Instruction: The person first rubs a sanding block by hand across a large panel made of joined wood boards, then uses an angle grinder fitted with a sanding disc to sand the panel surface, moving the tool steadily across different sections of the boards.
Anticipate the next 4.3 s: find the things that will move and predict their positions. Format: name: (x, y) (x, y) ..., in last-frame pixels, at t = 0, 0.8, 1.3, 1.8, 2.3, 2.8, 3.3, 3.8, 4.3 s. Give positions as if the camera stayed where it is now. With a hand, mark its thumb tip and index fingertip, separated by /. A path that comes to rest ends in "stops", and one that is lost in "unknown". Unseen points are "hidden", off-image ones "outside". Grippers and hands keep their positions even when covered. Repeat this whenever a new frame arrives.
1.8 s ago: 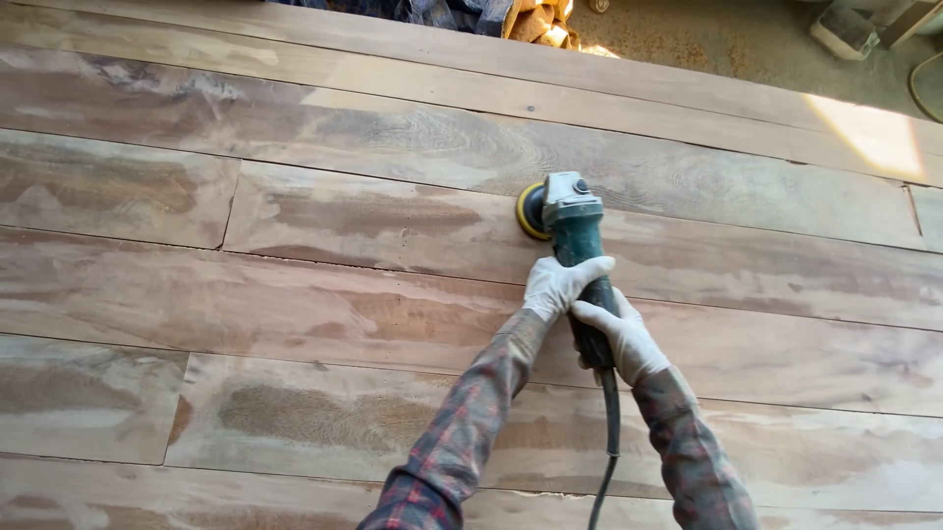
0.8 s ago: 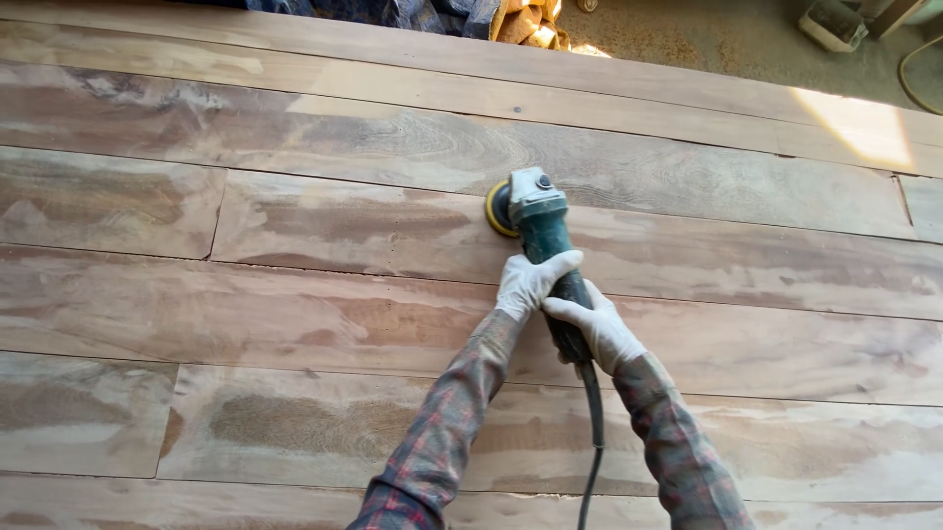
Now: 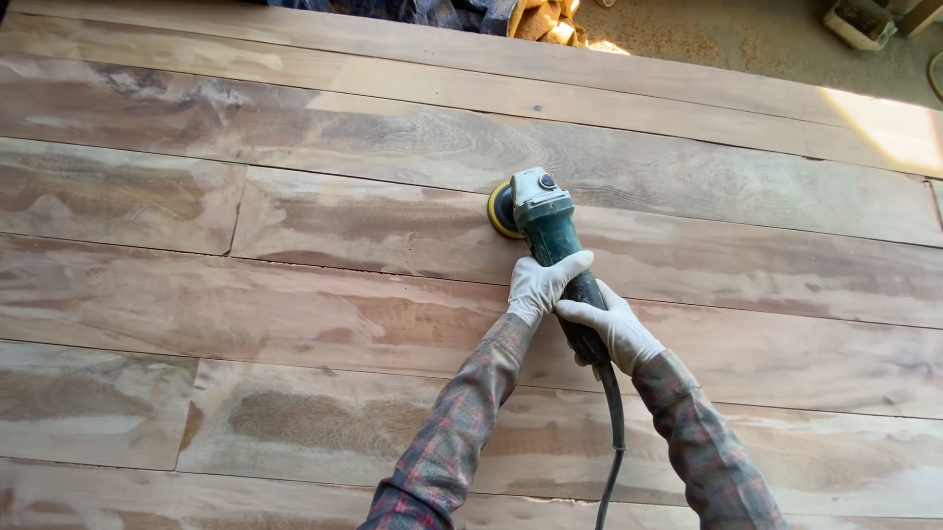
green angle grinder with yellow sanding disc: (554, 241) (695, 279) (545, 246) (626, 260) (766, 285) (768, 280) (575, 244) (626, 254) (731, 282)
left hand: (590, 258)/(576, 266) (731, 302)/(693, 317) (580, 261)/(564, 271) (661, 280)/(635, 290) (809, 312)/(767, 322) (813, 307)/(768, 320) (610, 259)/(587, 268) (663, 272)/(636, 280) (769, 309)/(726, 320)
right hand: (567, 304)/(569, 296) (697, 338)/(689, 337) (560, 308)/(563, 301) (633, 324)/(631, 321) (768, 347)/(754, 345) (774, 342)/(760, 343) (593, 306)/(592, 303) (642, 319)/(639, 320) (735, 346)/(722, 347)

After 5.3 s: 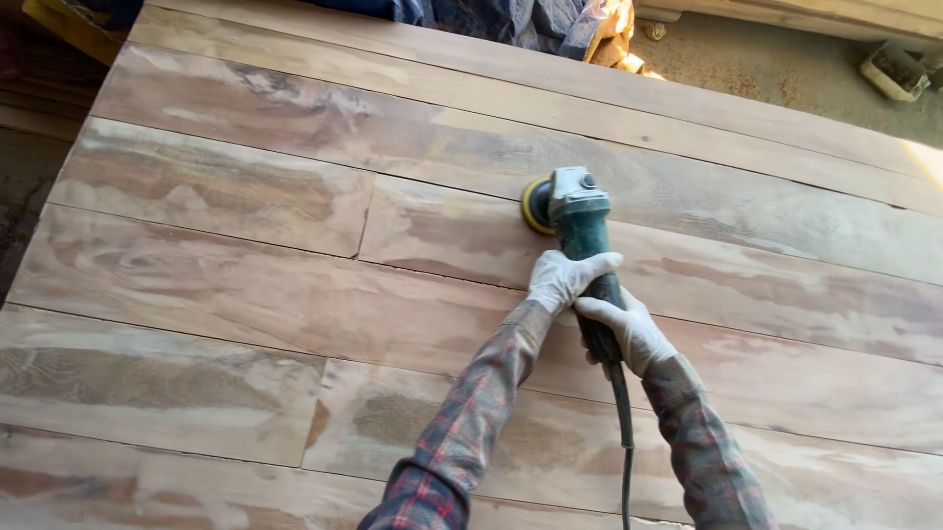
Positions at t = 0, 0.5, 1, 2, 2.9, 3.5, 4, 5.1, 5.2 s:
green angle grinder with yellow sanding disc: (584, 238) (561, 226) (560, 223) (723, 285) (663, 262) (601, 240) (534, 209) (553, 216) (552, 219)
left hand: (614, 260)/(584, 272) (594, 248)/(569, 258) (586, 244)/(562, 260) (758, 308)/(712, 319) (701, 285)/(663, 300) (635, 257)/(609, 273) (566, 225)/(543, 241) (583, 233)/(560, 248) (584, 235)/(559, 251)
right hand: (583, 299)/(583, 300) (563, 289)/(565, 292) (559, 284)/(558, 285) (718, 344)/(702, 344) (664, 325)/(651, 324) (603, 300)/(596, 305) (537, 268)/(540, 273) (548, 272)/(547, 278) (550, 274)/(549, 280)

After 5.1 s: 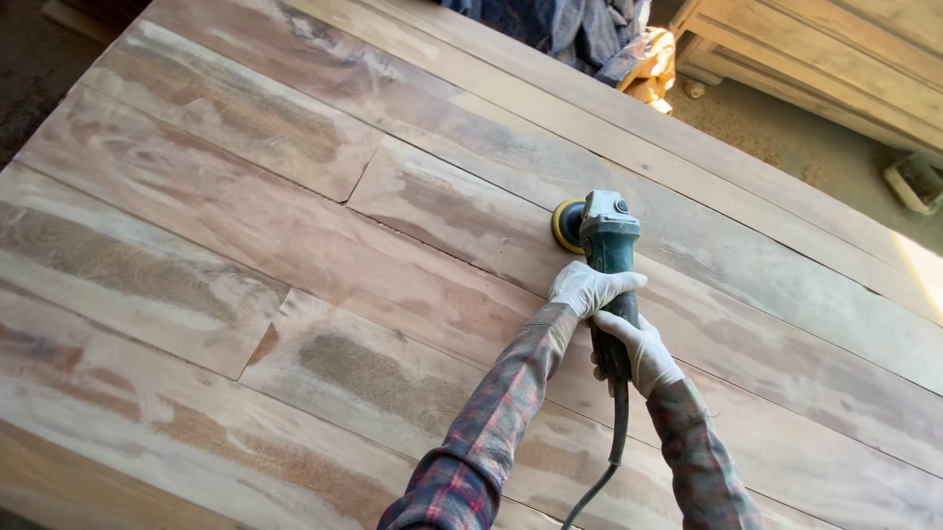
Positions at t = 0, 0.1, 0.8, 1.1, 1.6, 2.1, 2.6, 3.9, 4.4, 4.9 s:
green angle grinder with yellow sanding disc: (610, 258) (609, 260) (584, 243) (587, 246) (677, 313) (632, 293) (789, 384) (641, 288) (736, 341) (727, 338)
left hand: (639, 281)/(607, 289) (639, 283)/(605, 292) (612, 264)/(581, 273) (618, 269)/(587, 278) (710, 343)/(666, 352) (664, 317)/(623, 324) (829, 420)/(765, 421) (672, 312)/(633, 319) (771, 370)/(713, 373) (769, 372)/(718, 377)
right hand: (599, 313)/(592, 317) (600, 316)/(592, 319) (578, 300)/(576, 306) (582, 307)/(580, 311) (667, 373)/(652, 373) (629, 357)/(623, 358) (771, 445)/(749, 443) (640, 351)/(632, 353) (731, 406)/(715, 408) (726, 407)/(711, 409)

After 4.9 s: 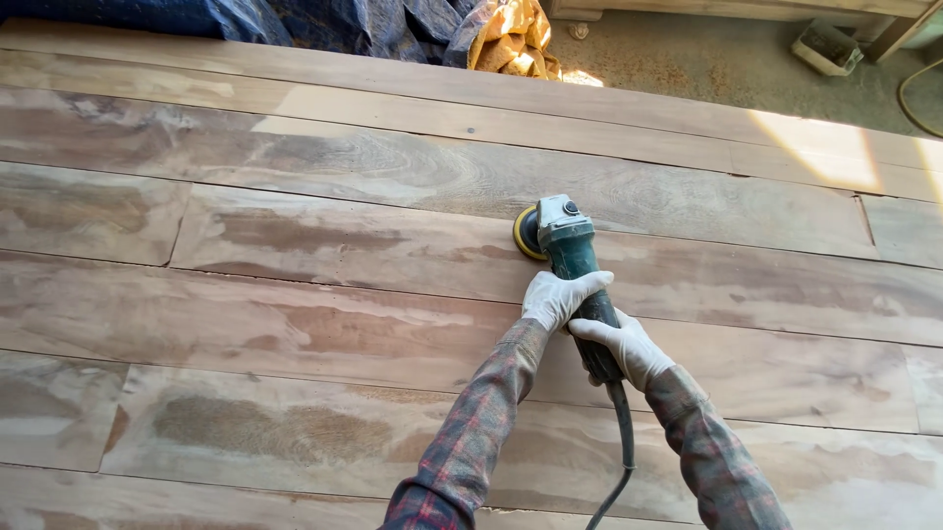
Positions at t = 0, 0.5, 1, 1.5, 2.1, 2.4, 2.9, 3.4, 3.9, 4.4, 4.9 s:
green angle grinder with yellow sanding disc: (573, 259) (566, 261) (545, 262) (630, 279) (586, 265) (633, 278) (626, 272) (594, 263) (500, 248) (612, 269) (605, 268)
left hand: (611, 279)/(584, 298) (600, 279)/(573, 298) (579, 276)/(555, 294) (669, 302)/(634, 322) (623, 283)/(592, 300) (669, 298)/(636, 319) (664, 290)/(632, 313) (629, 283)/(601, 304) (539, 262)/(520, 284) (651, 286)/(619, 308) (645, 288)/(614, 311)
right hand: (579, 323)/(580, 329) (569, 322)/(568, 328) (550, 326)/(554, 329) (631, 341)/(626, 346) (591, 329)/(588, 336) (634, 339)/(628, 345) (628, 336)/(622, 343) (597, 324)/(593, 331) (510, 311)/(518, 317) (617, 333)/(615, 342) (611, 331)/(609, 340)

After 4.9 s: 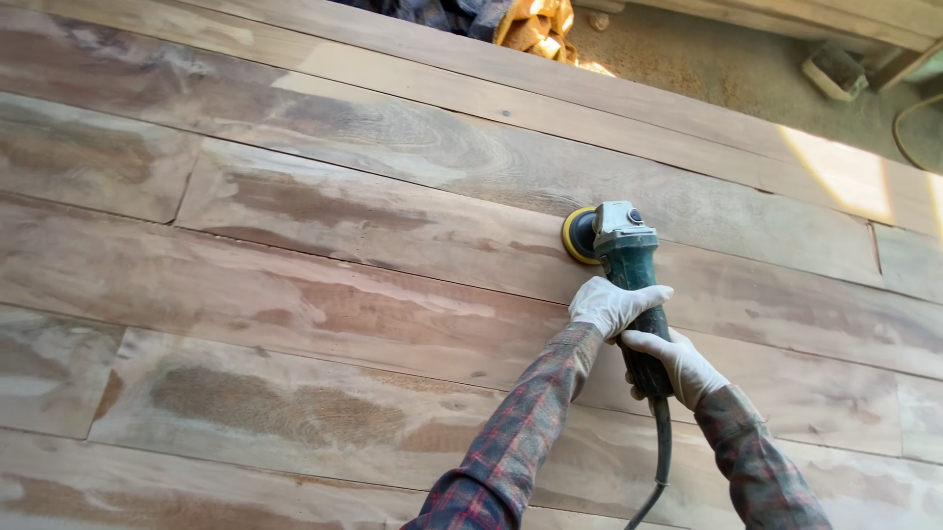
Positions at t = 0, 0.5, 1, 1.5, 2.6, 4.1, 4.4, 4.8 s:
green angle grinder with yellow sanding disc: (629, 269) (507, 229) (536, 239) (626, 268) (531, 232) (543, 234) (460, 208) (416, 199)
left hand: (669, 293)/(631, 312) (545, 249)/(520, 269) (572, 252)/(546, 273) (666, 289)/(631, 310) (567, 252)/(537, 272) (578, 253)/(551, 270) (496, 226)/(479, 244) (449, 218)/(440, 233)
right hand: (630, 332)/(622, 341) (512, 295)/(513, 301) (544, 302)/(544, 307) (632, 332)/(627, 342) (534, 299)/(539, 303) (543, 299)/(549, 309) (464, 276)/(477, 283) (416, 266)/(434, 271)

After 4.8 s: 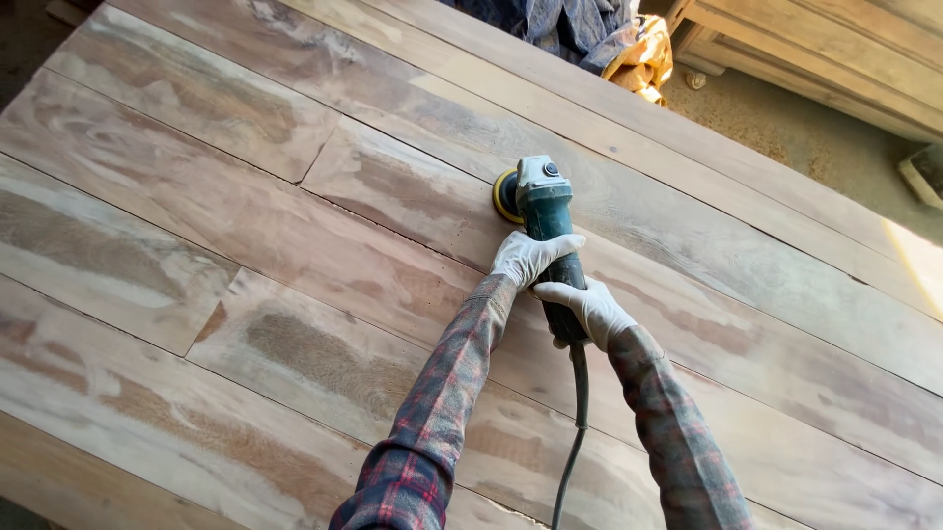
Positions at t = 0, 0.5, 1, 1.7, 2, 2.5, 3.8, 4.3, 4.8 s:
green angle grinder with yellow sanding disc: (548, 224) (633, 272) (700, 319) (709, 328) (779, 358) (812, 367) (903, 422) (779, 336) (593, 241)
left hand: (581, 248)/(556, 260) (667, 295)/(624, 301) (735, 350)/(680, 352) (746, 359)/(690, 365) (815, 392)/(750, 392) (863, 400)/(793, 401) outside/(868, 450) (821, 367)/(755, 369) (630, 260)/(591, 274)
right hand: (542, 288)/(548, 296) (629, 336)/(630, 347) (688, 383)/(679, 392) (700, 397)/(693, 404) (763, 422)/(748, 428) (805, 437)/(792, 446) (876, 486)/(859, 494) (762, 406)/(756, 409) (594, 315)/(600, 317)

